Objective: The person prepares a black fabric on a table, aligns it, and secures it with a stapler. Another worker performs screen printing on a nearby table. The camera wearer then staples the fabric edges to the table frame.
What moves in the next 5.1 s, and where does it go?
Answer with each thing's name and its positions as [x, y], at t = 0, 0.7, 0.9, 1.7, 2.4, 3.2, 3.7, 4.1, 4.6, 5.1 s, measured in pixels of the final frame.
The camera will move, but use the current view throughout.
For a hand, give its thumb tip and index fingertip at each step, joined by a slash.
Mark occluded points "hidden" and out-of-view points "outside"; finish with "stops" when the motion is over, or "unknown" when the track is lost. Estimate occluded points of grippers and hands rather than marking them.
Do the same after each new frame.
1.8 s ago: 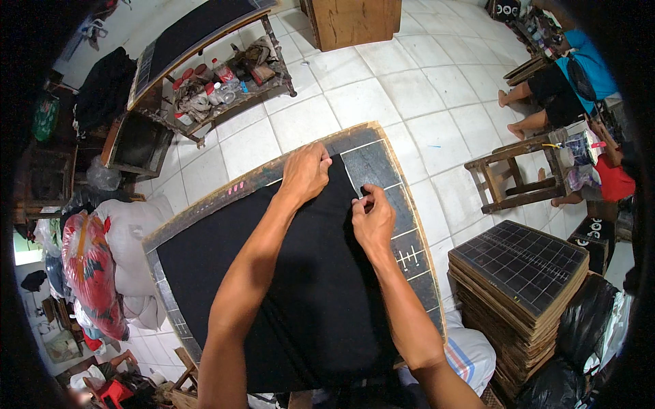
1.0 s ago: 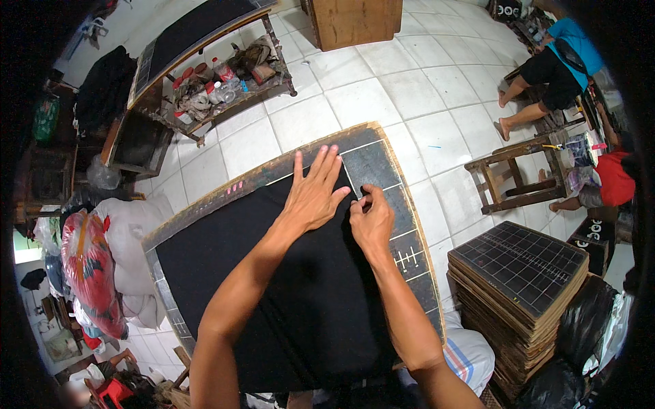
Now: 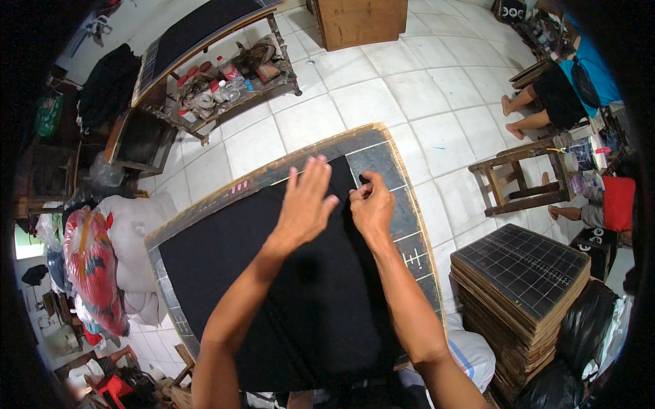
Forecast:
black fabric: [289, 278] [278, 280] [275, 281] [275, 287] [269, 287] [277, 279] [273, 280] stops
left hand: [332, 200]/[322, 166] [300, 223]/[292, 222] [300, 291]/[285, 298] [298, 341]/[290, 340] [282, 275]/[269, 265] [336, 228]/[315, 186] [323, 185]/[313, 163] [334, 169]/[326, 168] [273, 185]/[263, 173] [314, 182]/[309, 163]
right hand: [355, 190]/[364, 175] [359, 191]/[364, 174] [358, 193]/[363, 175] [322, 241]/[321, 206] [290, 240]/[271, 212] [333, 234]/[344, 193] [310, 253]/[329, 217] unknown

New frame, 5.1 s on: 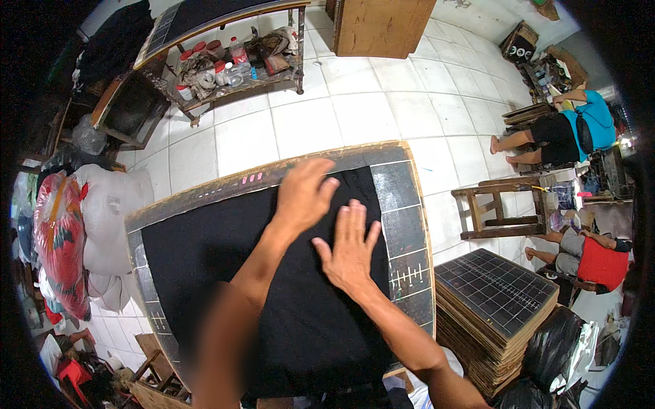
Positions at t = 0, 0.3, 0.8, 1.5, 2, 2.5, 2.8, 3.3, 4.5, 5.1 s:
black fabric: [272, 280] [279, 280] [283, 282] [271, 282] [265, 282] [281, 275] [290, 276] [287, 282] [260, 307] [265, 309]
left hand: [336, 187]/[333, 166] [355, 239]/[363, 191] [335, 217]/[321, 175] [313, 259]/[312, 221] [307, 240]/[281, 185] [352, 234]/[366, 189] [354, 228]/[364, 179] [365, 246]/[367, 196] [302, 386]/[315, 391] [305, 388]/[308, 389]

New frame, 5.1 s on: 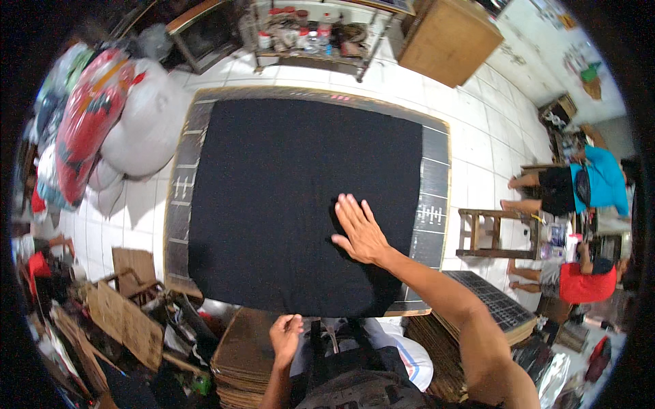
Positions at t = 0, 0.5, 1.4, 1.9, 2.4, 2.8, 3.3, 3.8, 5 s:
black fabric: [305, 202] [324, 191] [343, 171] [351, 175] [357, 172] [353, 173] [352, 173] [350, 175] [347, 178]
left hand: [298, 315]/[299, 319] [353, 179]/[343, 160] [412, 152]/[418, 131] [405, 157]/[414, 130] [405, 162]/[413, 132] [403, 161]/[413, 142] [404, 165]/[414, 147] [403, 172]/[415, 151] [405, 197]/[413, 163]
right hand: [335, 241]/[338, 208] [368, 205]/[385, 179] [399, 173]/[412, 162] [409, 167]/[411, 169] [413, 167]/[415, 169] [407, 170]/[412, 170] [410, 166]/[418, 162] [409, 177]/[417, 172] [408, 184]/[418, 179]

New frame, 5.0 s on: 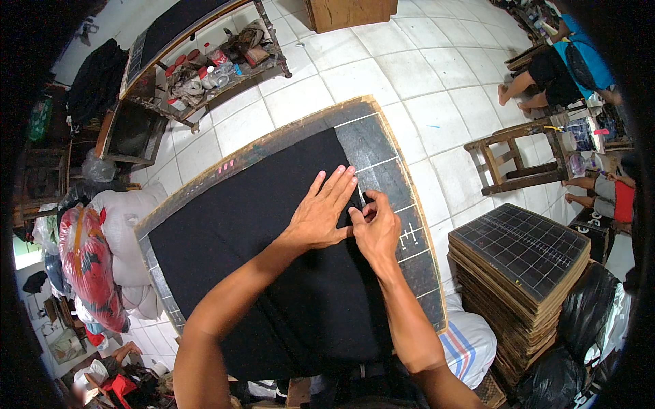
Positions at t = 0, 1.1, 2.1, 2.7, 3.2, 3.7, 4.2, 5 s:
left hand: [361, 228]/[352, 178] [365, 245]/[357, 191] [370, 258]/[359, 204] [372, 266]/[363, 213] [372, 272]/[367, 219] [376, 277]/[368, 225] [369, 279]/[369, 230] [356, 275]/[367, 223]
right hand: [358, 210]/[369, 194] [360, 224]/[371, 208] [363, 236]/[375, 221] [368, 245]/[380, 231] [370, 251]/[383, 239] [371, 260]/[384, 246] [370, 266]/[386, 250] [370, 253]/[383, 238]

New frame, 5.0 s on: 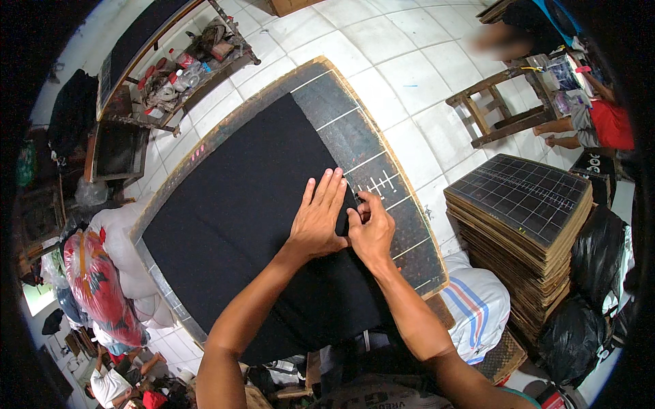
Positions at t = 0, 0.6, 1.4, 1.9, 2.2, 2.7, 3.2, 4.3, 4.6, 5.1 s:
black fabric: [260, 235] [259, 236] [261, 236] [262, 236] [263, 240] [261, 242] [263, 243] stops
left hand: [342, 236]/[341, 180] [347, 226]/[345, 183] [350, 231]/[344, 188] [347, 229]/[346, 189] [352, 230]/[352, 190] [357, 239]/[355, 199] [359, 242]/[357, 204] [368, 246]/[362, 207] [367, 247]/[361, 210] [374, 249]/[368, 213]
right hand: [351, 211]/[362, 193] [352, 213]/[361, 198] [355, 210]/[363, 193] [358, 220]/[364, 203] [360, 220]/[368, 203] [364, 230]/[374, 211] [367, 237]/[376, 218] [370, 234]/[375, 213] [373, 234]/[380, 216] [376, 242]/[383, 225]

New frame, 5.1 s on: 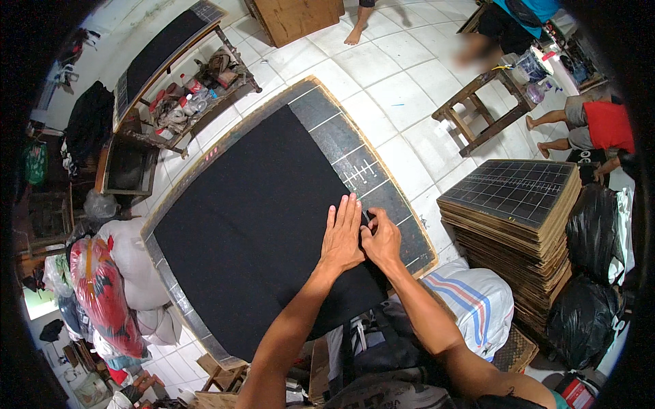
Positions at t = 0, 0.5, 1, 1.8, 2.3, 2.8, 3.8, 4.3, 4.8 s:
left hand: [364, 235]/[356, 201] [373, 243]/[357, 210] [368, 251]/[359, 214] [370, 251]/[362, 218] [374, 258]/[366, 222] [378, 263]/[372, 228] [386, 271]/[376, 239] [391, 270]/[379, 238] [398, 285]/[384, 249]
right hand: [365, 228]/[371, 212] [366, 233]/[372, 214] [371, 240]/[377, 223] [373, 241]/[379, 227] [379, 243]/[386, 230] [380, 250]/[387, 235] [385, 256]/[391, 244] [388, 260]/[394, 248] [393, 257]/[399, 249]

